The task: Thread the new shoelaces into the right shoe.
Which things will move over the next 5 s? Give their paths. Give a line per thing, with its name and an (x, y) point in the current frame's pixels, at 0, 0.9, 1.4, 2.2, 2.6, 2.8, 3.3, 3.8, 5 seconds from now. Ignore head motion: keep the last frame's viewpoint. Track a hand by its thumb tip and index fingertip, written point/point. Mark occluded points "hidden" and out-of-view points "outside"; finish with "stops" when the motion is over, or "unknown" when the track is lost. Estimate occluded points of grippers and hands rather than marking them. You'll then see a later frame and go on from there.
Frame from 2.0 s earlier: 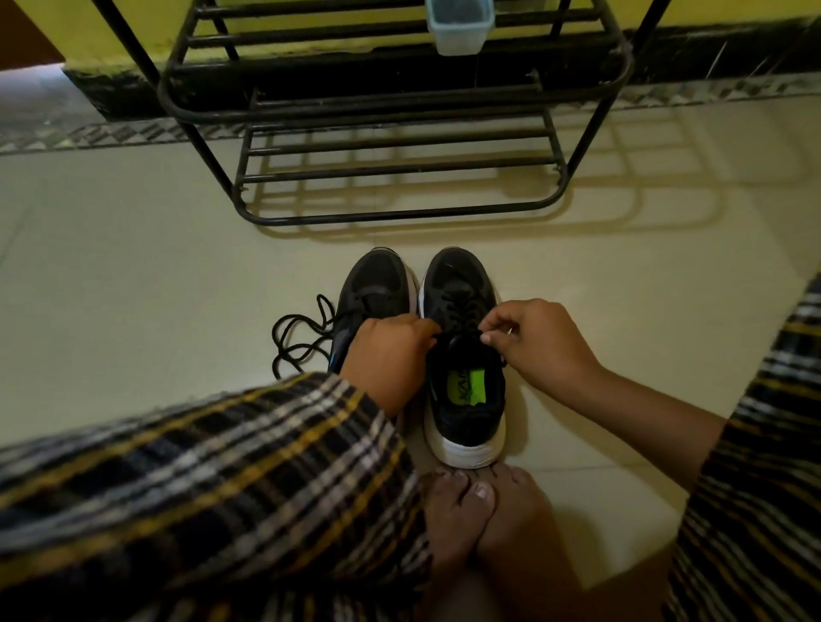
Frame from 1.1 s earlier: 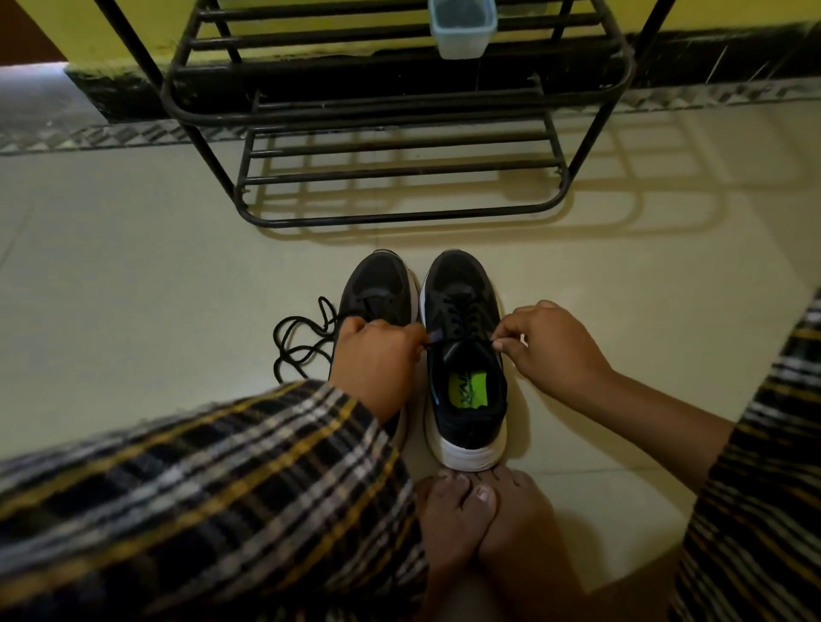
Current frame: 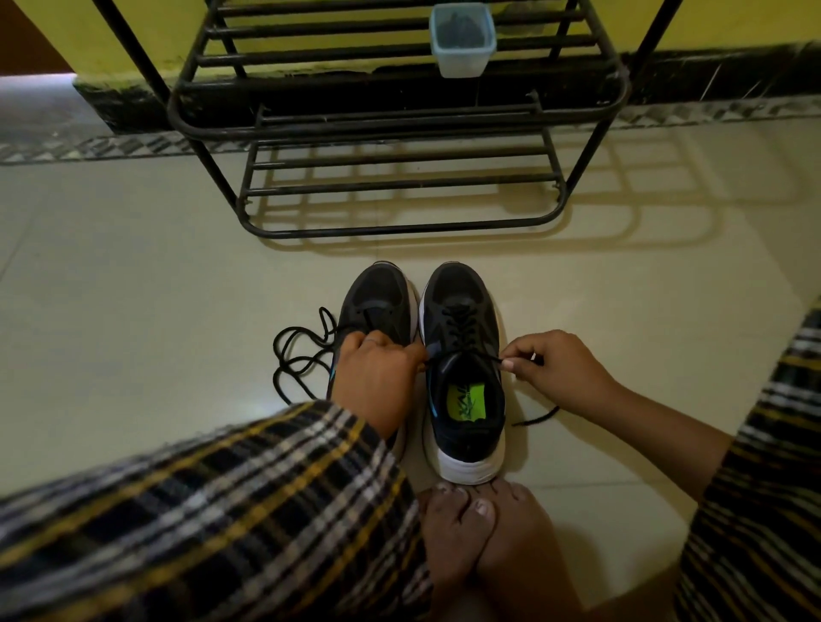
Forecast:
black shoelace: (463, 350) (470, 334) (468, 331) (472, 331) (473, 340) (472, 341) (465, 342) (455, 334) (462, 343)
left hand: (414, 351)/(428, 341) (440, 326)/(467, 329) (441, 333)/(463, 321) (448, 338)/(444, 324) (458, 341)/(468, 334) (463, 344)/(455, 330) (456, 343)/(456, 344) (457, 338)/(460, 339) (465, 352)/(465, 334)
right hand: (502, 360)/(500, 368) (500, 294)/(466, 337) (489, 333)/(497, 341) (489, 311)/(475, 324) (466, 326)/(445, 324) (464, 339)/(467, 326) (473, 366)/(451, 349) (469, 345)/(457, 346) (469, 365)/(475, 364)

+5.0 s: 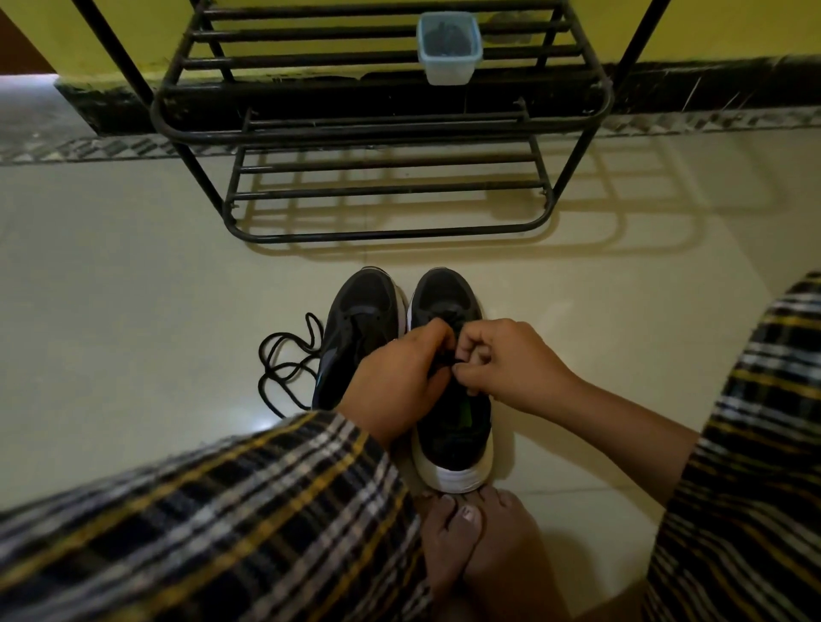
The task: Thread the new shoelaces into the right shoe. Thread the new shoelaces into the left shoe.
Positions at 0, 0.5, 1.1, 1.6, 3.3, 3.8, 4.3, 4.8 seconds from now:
black sneaker with white sole: (358, 333) (358, 333) (358, 333) (358, 333) (357, 377) (404, 378) stops
black shoelace: (449, 350) (452, 348) (454, 348) (455, 352) (495, 333) stops
left hand: (452, 359)/(453, 340) (439, 347)/(461, 339) (424, 335)/(429, 336) (418, 337)/(422, 333) (333, 406)/(314, 389) (351, 398)/(348, 385) (448, 505)/(450, 533) (411, 449)/(416, 450)
right hand: (456, 372)/(462, 370) (457, 368)/(466, 367) (483, 348)/(485, 354) (497, 351)/(501, 356) (413, 419)/(370, 375) (407, 398)/(416, 401) (409, 395)/(412, 389) (407, 393)/(410, 388)

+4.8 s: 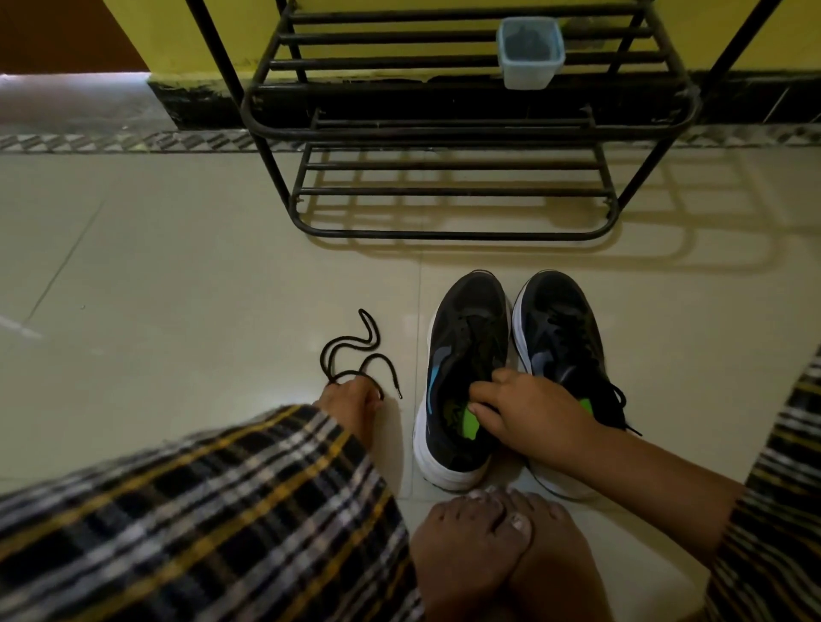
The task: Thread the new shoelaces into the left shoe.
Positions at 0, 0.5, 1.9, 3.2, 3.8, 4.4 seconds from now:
black sneaker with white sole: (463, 377) (464, 376) (660, 444) stops
black shoelace: (357, 358) (349, 349) outside (480, 143) (587, 95) (588, 113)
left hand: (466, 448)/(468, 451) (406, 372)/(401, 362) outside outside outside outside
right hand: (463, 393)/(464, 388) (465, 393)/(466, 388) outside/(776, 28) unknown

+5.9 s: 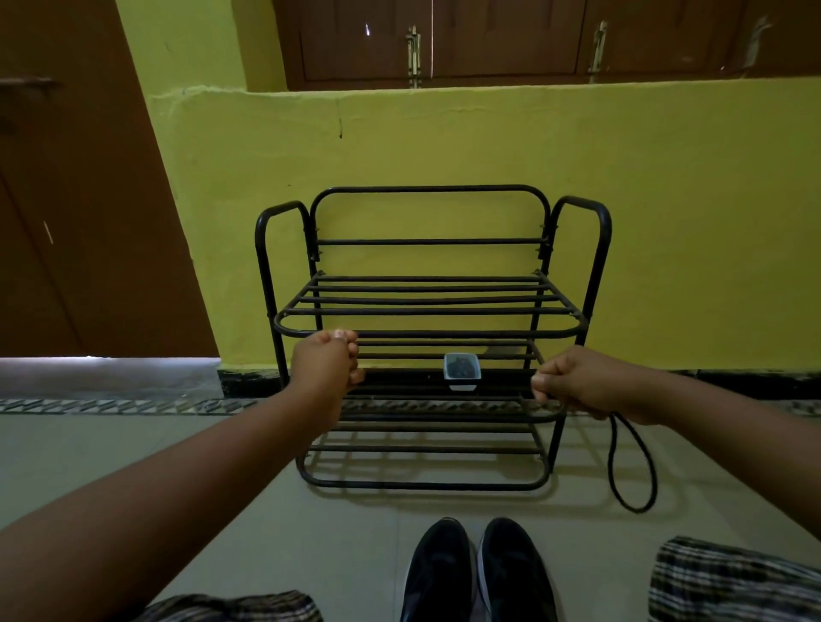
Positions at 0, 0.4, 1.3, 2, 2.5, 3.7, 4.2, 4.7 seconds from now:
black sneaker with white sole: (440, 580) (440, 580) (440, 580) (440, 580) (440, 580) (431, 596) stops
black shoelace: (526, 389) (445, 426) (451, 401) (398, 463) (365, 511) (350, 557) stops
left hand: (342, 335)/(360, 334) (426, 350)/(439, 367) (353, 386)/(367, 382) (410, 370)/(417, 387) (365, 438)/(375, 436) (424, 550)/(425, 554) (423, 542)/(423, 542) (424, 546)/(428, 549)
right hand: (528, 376)/(538, 407) (459, 373)/(472, 402) (528, 384)/(542, 412) (489, 385)/(485, 405) (480, 433)/(469, 449) (425, 577)/(433, 589) stops

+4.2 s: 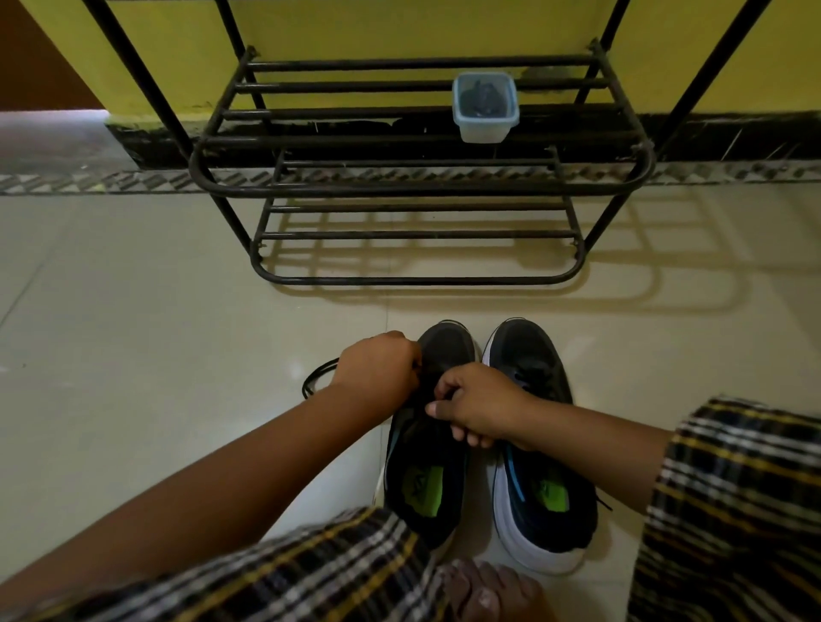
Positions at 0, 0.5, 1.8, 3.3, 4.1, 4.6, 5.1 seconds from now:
left hand: (417, 357)/(417, 354) (419, 361)/(424, 361) (440, 376)/(410, 385) (399, 377)/(389, 397) (403, 384)/(406, 391) stops
right hand: (422, 404)/(430, 406) (421, 405)/(424, 403) (454, 475)/(416, 396) (418, 378)/(417, 371) (416, 379)/(422, 383) (411, 381)/(421, 376) (413, 380)/(420, 370)

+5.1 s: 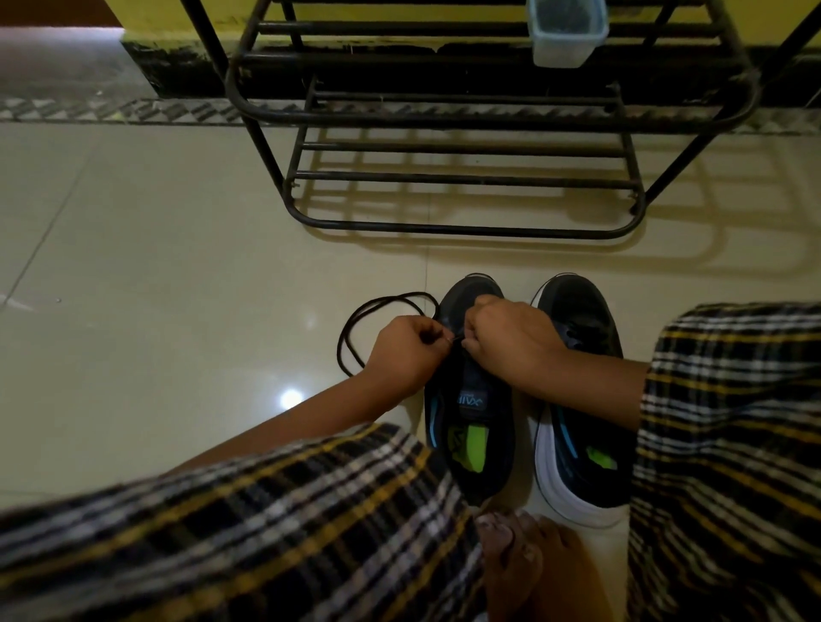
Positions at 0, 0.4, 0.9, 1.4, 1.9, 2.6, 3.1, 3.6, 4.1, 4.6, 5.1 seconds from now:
black shoelace: (366, 310) (364, 310) (360, 312) (365, 311) (369, 310) (407, 338) (388, 299) (393, 300) stops
left hand: (446, 334)/(446, 342) (447, 334)/(446, 340) (444, 335)/(451, 336) (441, 337)/(434, 336) (453, 337)/(470, 322) (451, 269)/(460, 272) (487, 325)/(486, 330) (488, 332)/(493, 343) (496, 327)/(487, 321) (494, 336)/(481, 325) (476, 285)/(474, 314)
right hand: (460, 332)/(466, 323) (461, 333)/(465, 330) (476, 337)/(461, 333) (461, 334)/(468, 331) (492, 325)/(496, 334) (489, 342)/(516, 369) (497, 338)/(530, 367) (490, 358)/(524, 377) (495, 361)/(522, 380) (505, 336)/(506, 333) (504, 317)/(509, 321)

